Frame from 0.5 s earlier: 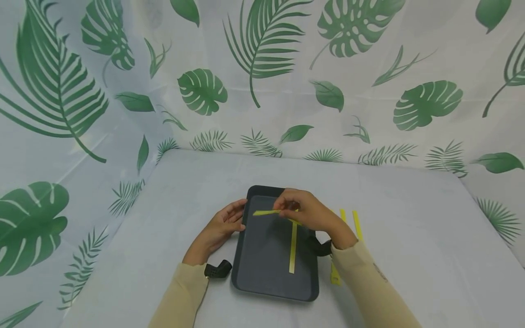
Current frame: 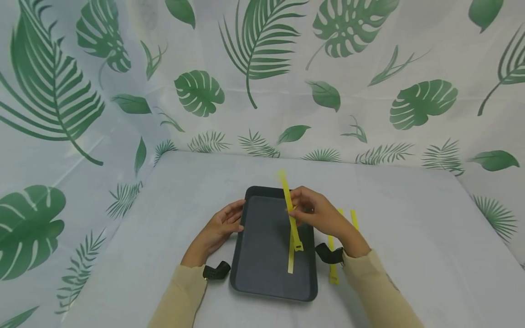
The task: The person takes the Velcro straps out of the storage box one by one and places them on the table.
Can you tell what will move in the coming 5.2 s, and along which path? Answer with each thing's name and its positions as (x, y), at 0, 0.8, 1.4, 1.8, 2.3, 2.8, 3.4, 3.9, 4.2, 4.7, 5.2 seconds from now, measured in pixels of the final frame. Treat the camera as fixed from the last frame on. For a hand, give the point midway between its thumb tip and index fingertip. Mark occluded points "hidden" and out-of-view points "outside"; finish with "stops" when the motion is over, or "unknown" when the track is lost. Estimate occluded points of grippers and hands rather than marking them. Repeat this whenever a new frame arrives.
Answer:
yellow Velcro strap: (290, 211) (335, 218) (369, 225) (384, 233) (391, 243) (390, 249) (381, 244) stops
right hand: (297, 209) (336, 210) (365, 217) (376, 221) (383, 234) (383, 239) (381, 233) (361, 227) (349, 223) (329, 218) (309, 213)

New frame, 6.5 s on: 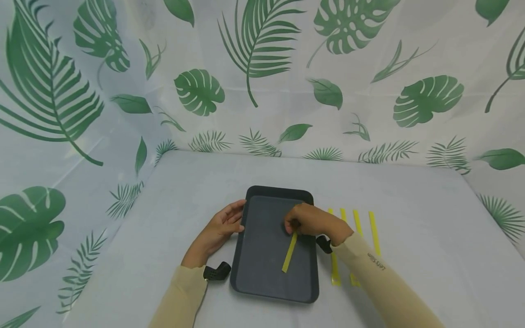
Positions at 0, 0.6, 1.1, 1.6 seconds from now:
yellow Velcro strap: (294, 239) (292, 231) (284, 219) (296, 215)
right hand: (303, 231) (302, 227) (296, 221) (303, 213)

